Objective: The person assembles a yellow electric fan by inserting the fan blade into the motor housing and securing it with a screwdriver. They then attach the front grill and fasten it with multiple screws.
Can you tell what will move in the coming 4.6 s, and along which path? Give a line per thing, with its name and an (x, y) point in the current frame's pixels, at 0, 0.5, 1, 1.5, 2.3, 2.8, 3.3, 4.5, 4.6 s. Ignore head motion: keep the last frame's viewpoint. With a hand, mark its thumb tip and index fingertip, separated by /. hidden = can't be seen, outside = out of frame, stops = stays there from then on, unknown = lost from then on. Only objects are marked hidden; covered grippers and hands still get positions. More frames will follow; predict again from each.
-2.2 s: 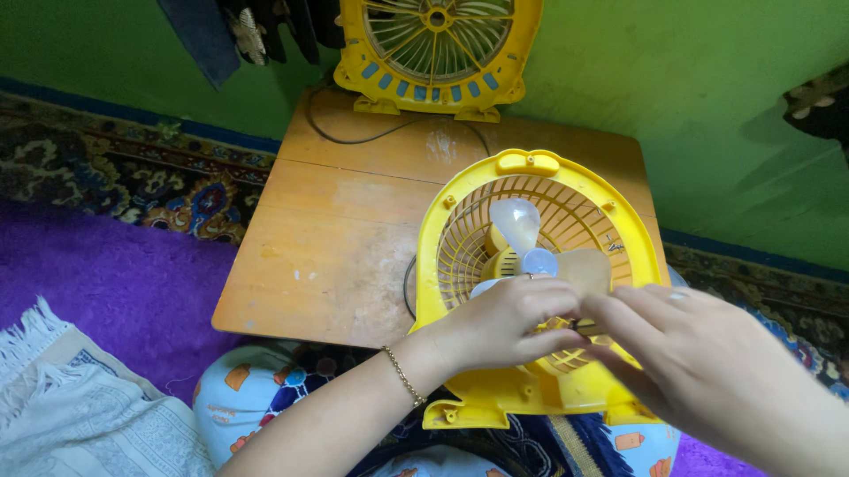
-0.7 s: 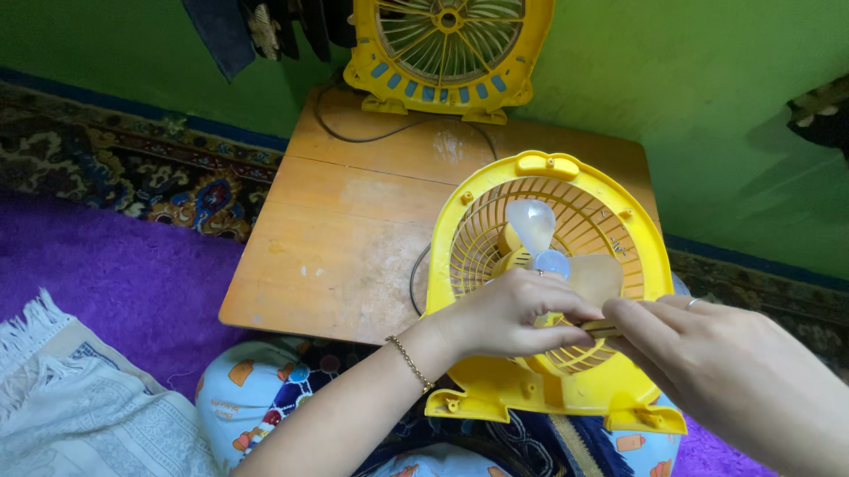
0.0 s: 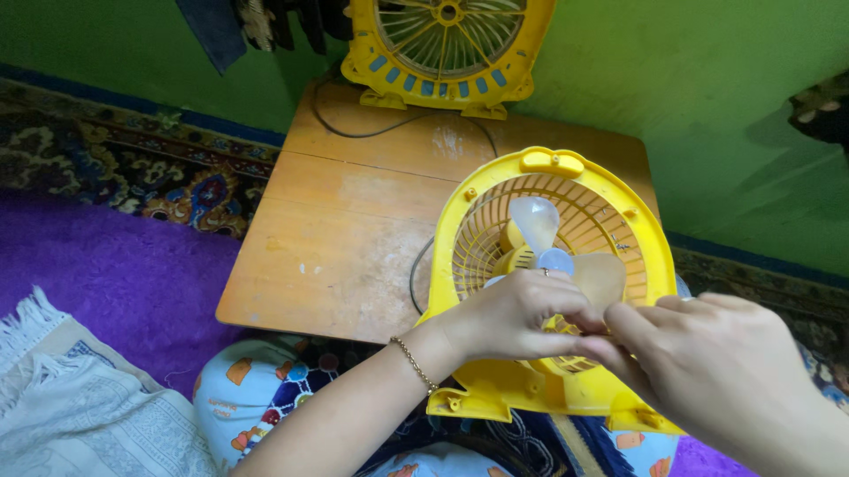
yellow fan housing with motor and blades: (550, 269) (552, 269) (558, 272) (559, 276) (565, 274) (575, 272) (572, 274) (564, 266) (562, 268)
left hand: (586, 351)/(591, 329) (576, 354)/(593, 331) (559, 304)/(571, 266) (473, 256)/(476, 210) (604, 352)/(601, 320) (595, 346)/(598, 328) (589, 362)/(598, 336) (582, 337)/(599, 324) (585, 345)/(602, 320)
right hand: (603, 358)/(631, 334) (618, 374)/(641, 354) (599, 355)/(641, 354) (621, 375)/(617, 342) (589, 326)/(622, 317) (639, 362)/(616, 339) (618, 366)/(609, 338) (643, 362)/(615, 322) (626, 354)/(623, 327)

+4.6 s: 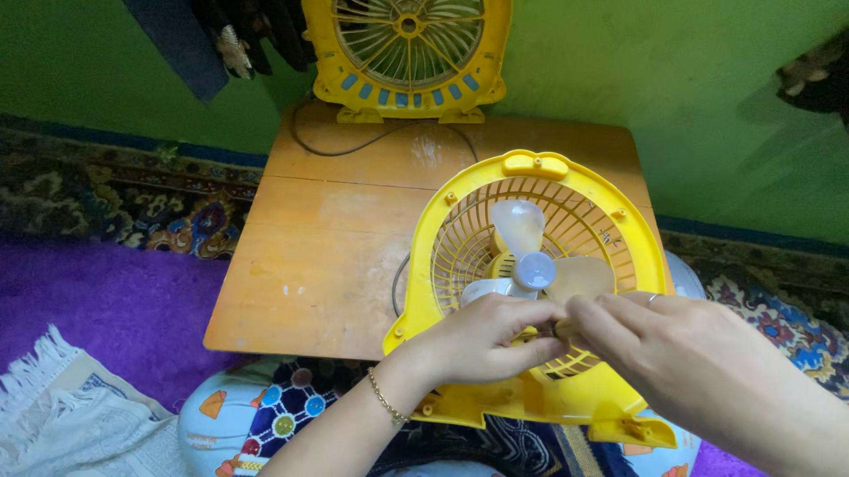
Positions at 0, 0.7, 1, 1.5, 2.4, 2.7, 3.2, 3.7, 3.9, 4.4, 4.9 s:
yellow-handled screwdriver: (562, 327) (555, 333) (569, 327) (570, 330) (576, 331) (569, 330) (571, 331) (572, 332) (573, 332) (674, 341) (731, 332)
left hand: (561, 353)/(578, 325) (566, 351)/(576, 333) (560, 346)/(575, 329) (563, 353)/(572, 325) (579, 359)/(574, 324) (571, 356)/(575, 326) (571, 359)/(561, 341) (567, 353)/(571, 341) (562, 350)/(579, 327) (532, 313)/(543, 269) (410, 287)/(422, 241)
right hand: (605, 359)/(600, 331) (594, 363)/(601, 340) (598, 362)/(611, 337) (575, 350)/(615, 338) (584, 351)/(620, 333) (575, 349)/(618, 334) (642, 357)/(584, 324) (623, 366)/(609, 340) (577, 361)/(605, 338) (709, 361)/(746, 360) (782, 347)/(784, 354)

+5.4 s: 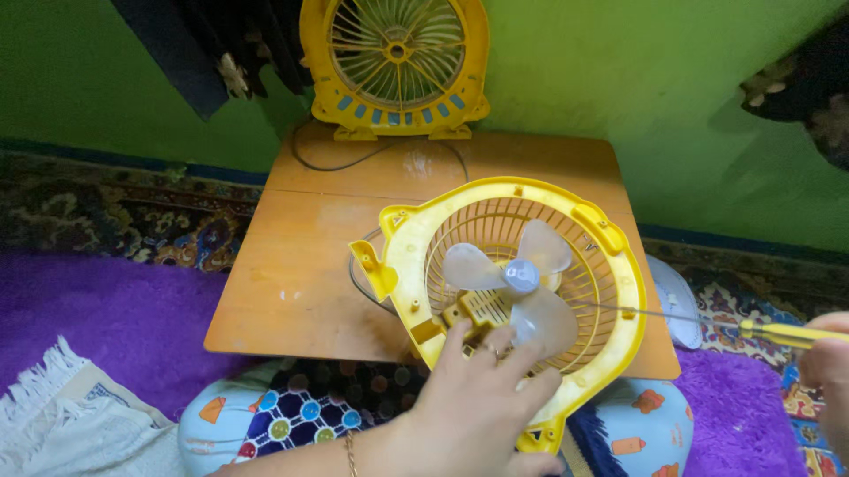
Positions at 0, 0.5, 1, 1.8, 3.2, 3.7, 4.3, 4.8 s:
yellow fan housing with motor and blades: (511, 291) (510, 278) (507, 279) (437, 273) (410, 275) (414, 276) (434, 273) (435, 279)
yellow-handled screwdriver: (749, 329) (667, 337) (646, 302) (788, 264) (562, 210) (526, 237) (576, 228) (578, 239)
left hand: (550, 457)/(543, 370) (373, 329)/(420, 295) (492, 362)/(494, 326) (406, 399)/(413, 360) (418, 317)/(427, 295) (458, 268)/(468, 253) (486, 302)/(489, 299) (517, 310)/(519, 298)
right hand: (813, 329)/(797, 337) (720, 335)/(719, 324) (674, 308)/(690, 292) (804, 195)/(804, 190) (537, 225)/(538, 221) (495, 254)/(488, 252) (542, 236)/(532, 232) (548, 242)/(540, 240)

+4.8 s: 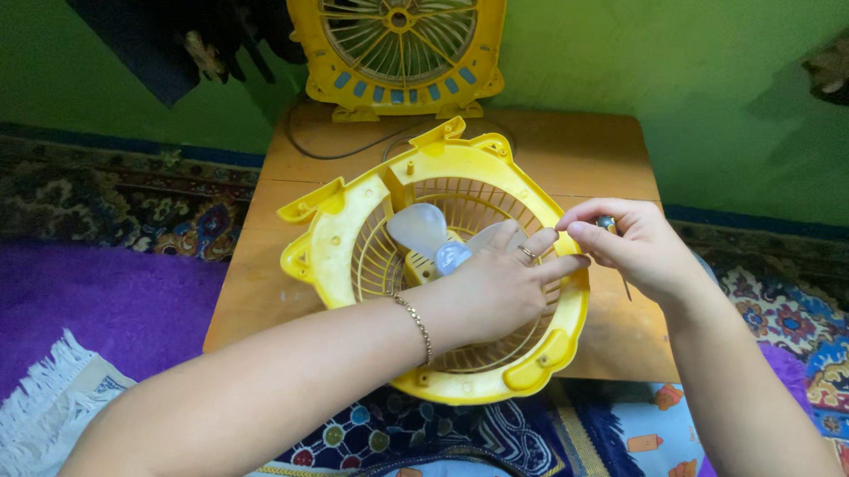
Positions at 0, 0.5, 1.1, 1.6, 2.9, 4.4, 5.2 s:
yellow-handled screwdriver: (608, 229) (599, 237) (598, 238) (595, 240) (701, 252) (585, 248) (583, 251)
left hand: (538, 307)/(540, 294) (510, 301)/(504, 297) (501, 323)/(510, 295) (509, 296)/(508, 290) (502, 313)/(507, 301) (511, 300)/(512, 274) (509, 303)/(511, 289)
right hand: (573, 233)/(564, 229) (566, 239)/(554, 234) (564, 242)/(553, 236) (563, 243)/(553, 236) (703, 218)/(688, 203) (549, 247)/(562, 219) (547, 249)/(558, 229)

